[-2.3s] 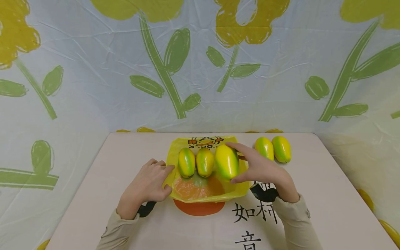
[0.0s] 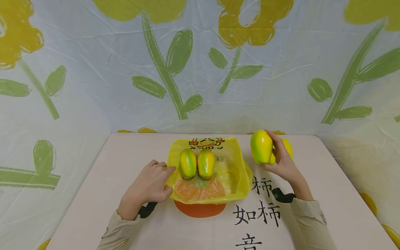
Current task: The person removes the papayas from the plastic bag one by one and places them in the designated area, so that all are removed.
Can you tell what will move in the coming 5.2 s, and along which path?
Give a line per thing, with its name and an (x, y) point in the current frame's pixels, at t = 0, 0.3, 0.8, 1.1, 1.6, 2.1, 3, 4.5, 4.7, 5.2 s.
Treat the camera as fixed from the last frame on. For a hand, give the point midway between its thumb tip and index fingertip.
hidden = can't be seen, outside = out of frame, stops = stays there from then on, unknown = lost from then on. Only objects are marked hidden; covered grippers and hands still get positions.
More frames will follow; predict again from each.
yellow-green papaya: (261, 147) (258, 147) (252, 146) (250, 149) stops
right hand: (266, 149) (261, 149) (255, 147) (253, 150) (250, 152) (251, 152) (251, 145) (207, 145) (197, 149) (199, 160)

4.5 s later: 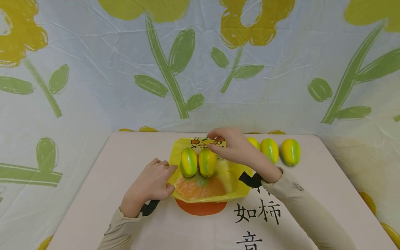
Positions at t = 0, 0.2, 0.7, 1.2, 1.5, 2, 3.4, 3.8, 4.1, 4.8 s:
yellow-green papaya: (208, 162) (208, 162) (208, 162) (207, 163) (206, 163) (206, 165) (209, 163) (213, 162) (218, 160) (248, 156)
right hand: (209, 143) (199, 147) (200, 159) (203, 159) (204, 161) (206, 167) (211, 163) (217, 162) (222, 161) (255, 159)

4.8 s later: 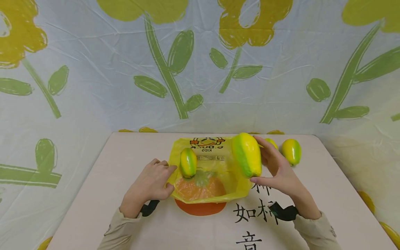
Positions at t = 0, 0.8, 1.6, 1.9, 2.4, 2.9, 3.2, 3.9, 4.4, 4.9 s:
yellow-green papaya: (247, 156) (269, 160) (261, 176) stops
right hand: (254, 159) (276, 167) (265, 177) (263, 180) stops

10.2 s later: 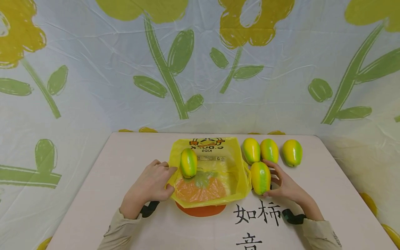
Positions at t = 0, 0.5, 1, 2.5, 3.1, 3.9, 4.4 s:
yellow-green papaya: (188, 163) (188, 163) (188, 163) (188, 164) (188, 169) (188, 175) (188, 175)
right hand: (264, 178) (268, 169) (259, 148) (188, 164) (188, 172) (187, 178) (187, 177)

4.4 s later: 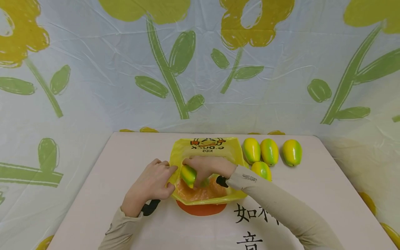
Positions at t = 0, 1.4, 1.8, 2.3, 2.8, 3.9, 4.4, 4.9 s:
yellow-green papaya: (189, 174) (218, 160) (237, 156) (264, 151) (287, 154) (284, 177) stops
right hand: (188, 177) (222, 161) (242, 158) (272, 156) (294, 159) (287, 179) stops

